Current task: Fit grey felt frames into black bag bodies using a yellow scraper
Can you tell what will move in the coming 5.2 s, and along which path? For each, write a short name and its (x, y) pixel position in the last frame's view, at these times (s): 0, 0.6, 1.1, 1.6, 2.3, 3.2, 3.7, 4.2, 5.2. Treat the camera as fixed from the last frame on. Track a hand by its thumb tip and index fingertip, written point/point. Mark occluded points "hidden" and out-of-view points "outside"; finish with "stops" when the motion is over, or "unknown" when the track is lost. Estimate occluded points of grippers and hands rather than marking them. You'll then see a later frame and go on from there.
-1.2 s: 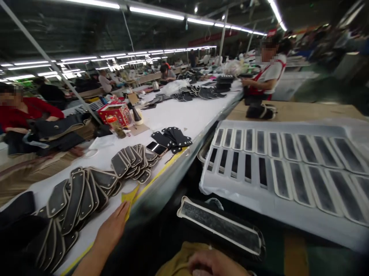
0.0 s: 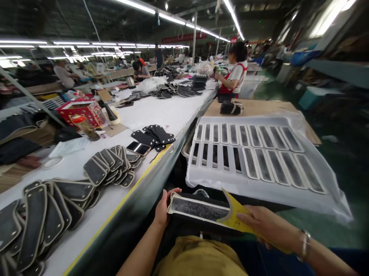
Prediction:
yellow scraper: (245, 219) (200, 194) (188, 192) (186, 190) (179, 190) (184, 191) (196, 190) (196, 206) (196, 258)
black bag body with grey felt frame: (200, 211) (192, 207) (191, 210) (193, 208) (202, 212) (203, 209) (204, 208) (199, 214) (201, 219)
left hand: (165, 190)/(177, 189) (168, 190)/(176, 188) (167, 193)/(172, 185) (168, 193)/(174, 189) (160, 197)/(175, 195) (169, 199)/(175, 198) (171, 190)/(179, 190) (173, 197)/(180, 195) (169, 200)/(174, 193)
right hand: (237, 212)/(242, 222) (187, 185)/(193, 189) (176, 186)/(180, 189) (174, 184)/(181, 189) (167, 187)/(175, 189) (169, 193)/(177, 193) (179, 188)/(191, 191) unknown

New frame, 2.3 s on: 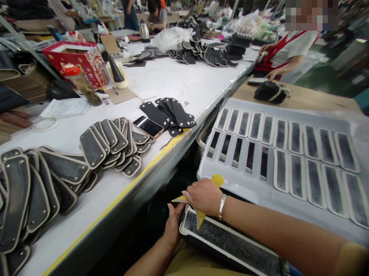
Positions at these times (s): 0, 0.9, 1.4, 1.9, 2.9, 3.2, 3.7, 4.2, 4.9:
yellow scraper: (200, 201) (205, 203) (224, 208) (224, 235) outside outside (188, 275) (180, 263) (176, 261)
black bag body with grey felt frame: (231, 244) (234, 238) (241, 247) (230, 256) (236, 268) (233, 267) (229, 255) (226, 245) (229, 244)
left hand: (171, 201)/(190, 200) (184, 209)/(190, 205) (189, 201)/(199, 200) (192, 214)/(199, 208) (187, 220)/(194, 205) (176, 222)/(183, 207) (185, 219)/(192, 199) (157, 201)/(180, 196) (167, 197)/(189, 195)
right hand: (183, 192)/(192, 195) (185, 201)/(193, 200) (201, 200)/(213, 203) unknown

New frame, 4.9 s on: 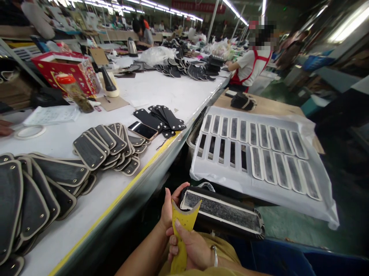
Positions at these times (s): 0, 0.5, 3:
yellow scraper: (183, 234) (183, 228) (207, 247)
black bag body with grey felt frame: (222, 213) (225, 212) (249, 235)
left hand: (168, 187)/(187, 183) (179, 183)/(192, 186) (207, 200)/(203, 192)
right hand: (179, 218)/(171, 232) (178, 216)/(168, 227) (188, 249)/(188, 256)

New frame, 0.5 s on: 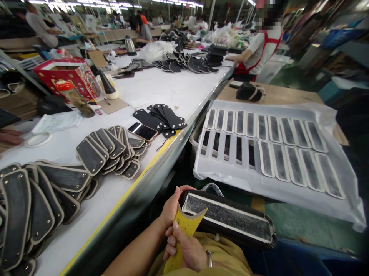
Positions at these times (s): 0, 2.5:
yellow scraper: (183, 234) (207, 256)
black bag body with grey felt frame: (228, 218) (255, 245)
left hand: (178, 186)/(193, 189) (207, 205)/(204, 195)
right hand: (177, 222)/(168, 233) (187, 258)/(187, 265)

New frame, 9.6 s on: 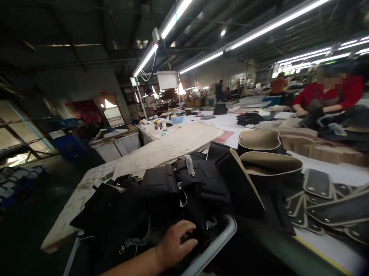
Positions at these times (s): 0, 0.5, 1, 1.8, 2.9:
left hand: (197, 246)/(200, 231) outside (187, 270)/(193, 272) (181, 226)/(181, 227) (193, 192)/(196, 191)

